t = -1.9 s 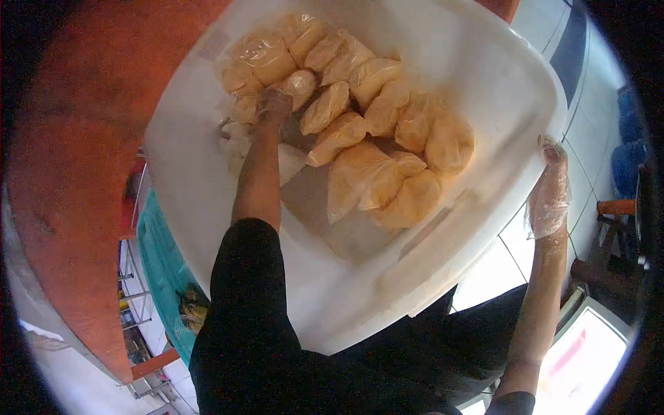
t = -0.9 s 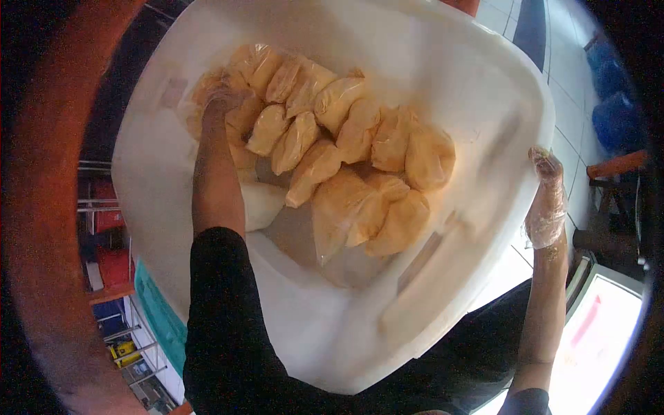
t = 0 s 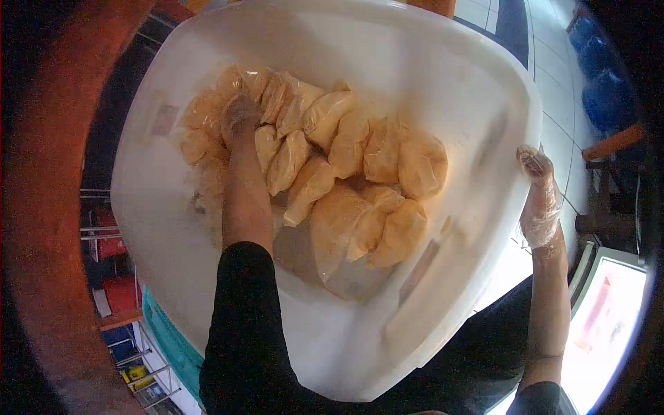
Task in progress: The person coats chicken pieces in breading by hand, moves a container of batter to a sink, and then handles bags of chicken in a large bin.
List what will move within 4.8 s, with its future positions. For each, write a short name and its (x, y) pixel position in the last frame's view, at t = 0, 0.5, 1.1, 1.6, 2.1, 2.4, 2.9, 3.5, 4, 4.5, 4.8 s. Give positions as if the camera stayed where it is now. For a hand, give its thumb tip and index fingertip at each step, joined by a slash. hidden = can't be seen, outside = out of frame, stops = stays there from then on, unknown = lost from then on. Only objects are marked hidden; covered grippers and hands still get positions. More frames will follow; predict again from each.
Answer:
large white plastic bin: (320, 195) (318, 204) (317, 208) (317, 209) (319, 209) (319, 211) (322, 228) (324, 232) (326, 232) (326, 228) (327, 225)
left hand: (258, 102)/(244, 97) (262, 107)/(249, 102) (263, 109)/(250, 106) (264, 108)/(251, 106) (264, 109)/(252, 107) (265, 111)/(254, 108) (355, 181)/(359, 134) (397, 206)/(411, 153) (363, 202)/(365, 169) (330, 215)/(316, 190) (342, 213)/(345, 176)
right hand: (535, 148)/(507, 137) (530, 139)/(502, 133) (528, 142)/(505, 138) (530, 141)/(505, 137) (534, 142)/(506, 134) (528, 132)/(501, 129) (512, 150)/(503, 118) (523, 136)/(494, 122) (529, 133)/(495, 117) (516, 137)/(492, 120) (522, 129)/(494, 122)

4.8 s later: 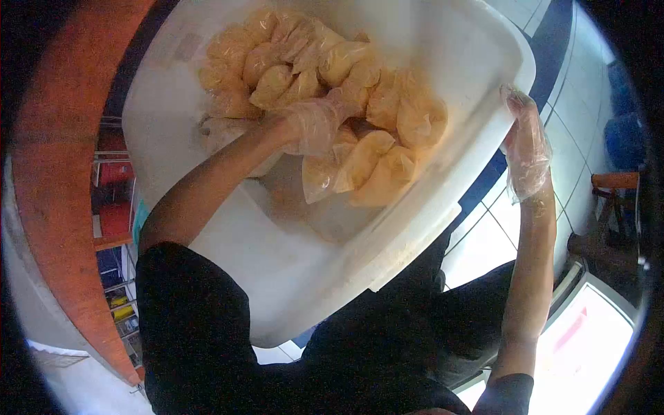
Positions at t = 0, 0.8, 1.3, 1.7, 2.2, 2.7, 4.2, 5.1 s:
large white plastic bin: (319, 140) (320, 141) (321, 141) (321, 140) (319, 138) (318, 140) (302, 157) (299, 137)
left hand: (339, 145)/(348, 113) (317, 127)/(337, 78) (306, 113)/(327, 61) (285, 92)/(312, 53) (262, 79)/(285, 43) (277, 64)/(278, 31) (211, 120)/(211, 108) (179, 156)/(174, 149)
right hand: (514, 87)/(494, 86) (510, 81)/(489, 80) (496, 101)/(494, 74) (505, 106)/(501, 83) (518, 103)/(509, 91) (512, 124)/(508, 99) (505, 83)/(484, 84) (524, 91)/(496, 90)

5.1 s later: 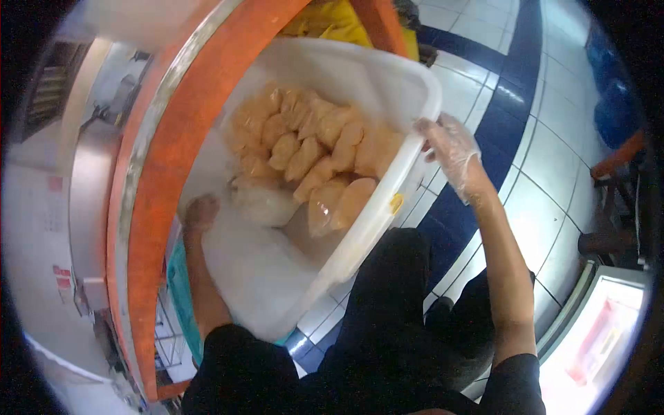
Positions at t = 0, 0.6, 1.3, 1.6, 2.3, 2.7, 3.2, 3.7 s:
large white plastic bin: (301, 187) (299, 189) (298, 194) (298, 203) (306, 199) stops
left hand: (214, 205)/(209, 199) (218, 206)/(216, 204) (243, 207)/(246, 188) (331, 196)/(338, 156) (364, 189)/(373, 152) (347, 178)/(354, 141) (315, 172)/(323, 136) (312, 172)/(326, 132)
right hand: (417, 118)/(418, 124) (418, 116)/(420, 131) (422, 115)/(422, 128) (418, 113)/(422, 118) (430, 110)/(429, 108) (427, 111)/(424, 109) (425, 113)/(427, 111) (424, 106)/(427, 109)

